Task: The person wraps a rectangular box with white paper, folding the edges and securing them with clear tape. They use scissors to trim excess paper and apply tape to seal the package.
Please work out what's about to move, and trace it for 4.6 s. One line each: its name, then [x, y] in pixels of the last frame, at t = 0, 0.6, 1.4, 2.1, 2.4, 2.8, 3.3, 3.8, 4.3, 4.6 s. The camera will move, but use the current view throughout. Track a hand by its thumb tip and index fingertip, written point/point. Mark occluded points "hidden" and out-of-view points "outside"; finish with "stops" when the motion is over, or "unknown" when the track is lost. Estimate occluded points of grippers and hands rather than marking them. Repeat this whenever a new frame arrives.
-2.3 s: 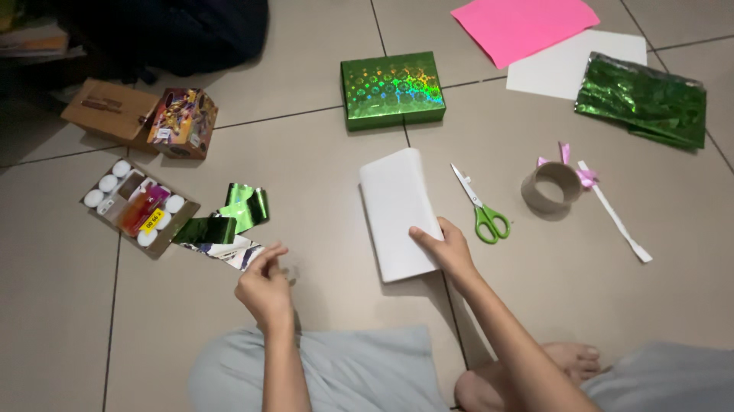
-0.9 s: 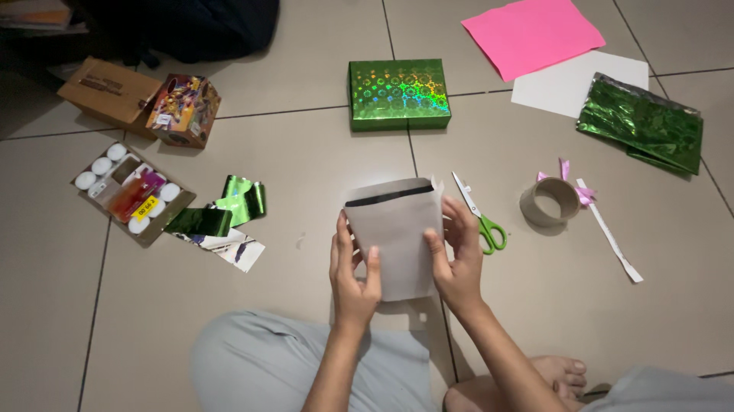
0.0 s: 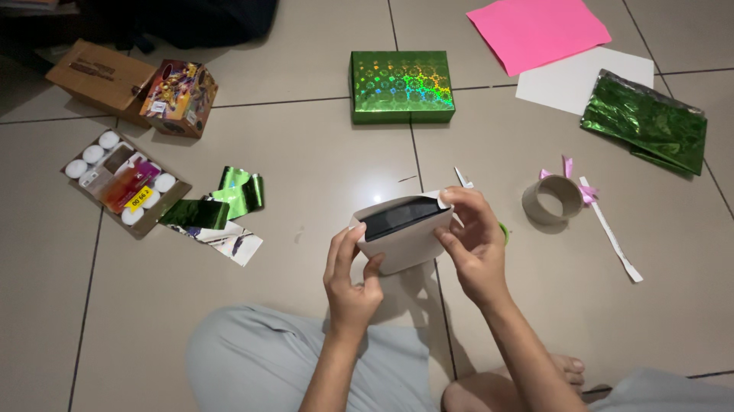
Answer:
box wrapped in white paper: [404, 232] [425, 236] [419, 234] [409, 242] [407, 249] [403, 252] [400, 242] [396, 246] [398, 246] [400, 239]
left hand: [376, 253]/[362, 225] [373, 263]/[389, 239] [374, 268]/[383, 232] [401, 263]/[408, 226] [395, 268]/[402, 230] [398, 270]/[406, 233] [403, 263]/[407, 227] [421, 249]/[395, 259] [411, 242]/[397, 250] [412, 252]/[404, 246]
right hand: [437, 233]/[446, 200] [465, 209]/[482, 204] [468, 217]/[464, 204] [430, 249]/[432, 225] [429, 257]/[429, 227] [433, 258]/[422, 236] [434, 249]/[441, 236] [426, 246]/[425, 239] [423, 250]/[427, 233] [428, 246]/[431, 230]

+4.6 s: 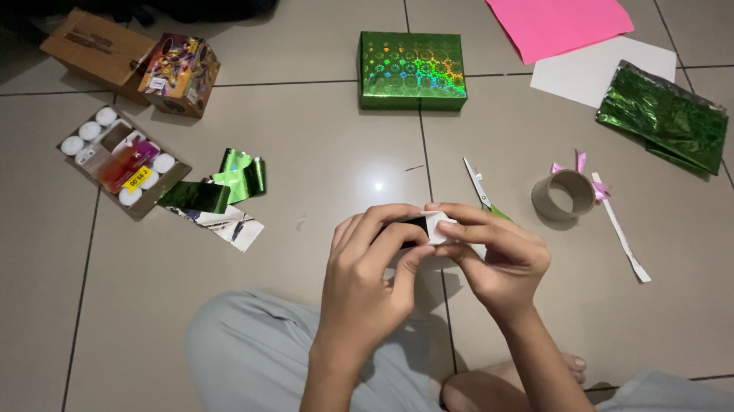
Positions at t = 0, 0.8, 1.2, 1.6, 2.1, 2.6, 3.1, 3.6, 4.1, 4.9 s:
box wrapped in white paper: [413, 233] [415, 232] [419, 233] [423, 234] [421, 237] [423, 238] [427, 237] [444, 239] [462, 235] [463, 239]
left hand: [426, 247]/[418, 241] [427, 238]/[420, 235] [433, 235]/[431, 230] [441, 234]/[439, 228] [452, 239]/[443, 232] [458, 240]/[451, 236] [459, 234]/[444, 224] [416, 253]/[367, 226] [429, 257]/[413, 242] [419, 246]/[409, 245]
right hand: [440, 241]/[445, 225] [439, 236]/[447, 216] [446, 234]/[444, 220] [450, 236]/[467, 218] [452, 236]/[461, 215] [458, 233]/[469, 223] [460, 235]/[461, 225] [501, 222]/[498, 212] [525, 216]/[522, 207] [524, 223]/[520, 218]

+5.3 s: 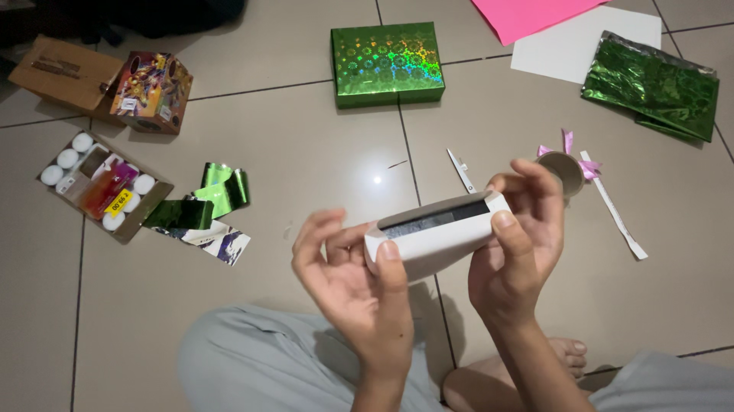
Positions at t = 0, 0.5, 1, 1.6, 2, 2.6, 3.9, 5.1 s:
box wrapped in white paper: [436, 232] [433, 229] [434, 228] [436, 223] [433, 226] [402, 274] [401, 279] [403, 281]
left hand: [386, 248]/[346, 229] [383, 235]/[389, 208] [388, 237]/[396, 227] [390, 235]/[393, 230] [387, 233]/[390, 229] [380, 216]/[372, 214] [367, 220]/[363, 220] [369, 227]/[363, 225]
right hand: [501, 221]/[513, 173] [489, 212]/[462, 203] [498, 214]/[469, 214] [507, 205]/[486, 214] [497, 204]/[483, 211] [410, 199]/[411, 208] [383, 218]/[384, 219] [382, 220]/[386, 222]

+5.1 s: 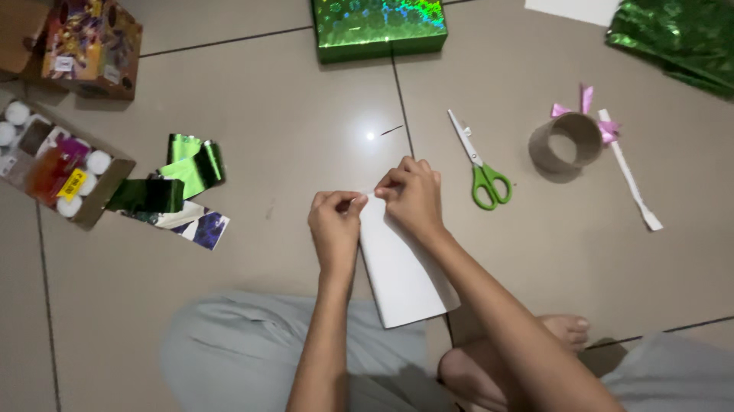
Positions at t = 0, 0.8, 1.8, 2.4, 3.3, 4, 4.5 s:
box wrapped in white paper: [404, 261] [403, 255] [406, 257] [394, 246] [452, 239] [471, 265] [472, 265]
left hand: [364, 202]/[357, 200] [359, 200]/[353, 202] [362, 203]/[363, 198] [351, 192]/[337, 182] [391, 255]/[385, 238] [409, 277]/[398, 263] [398, 280]/[396, 263]
right hand: [379, 194]/[383, 196] [412, 183]/[413, 181] [415, 186]/[411, 183] [423, 167]/[414, 170] [536, 233]/[515, 203] [556, 257]/[543, 247] [551, 258]/[566, 247]

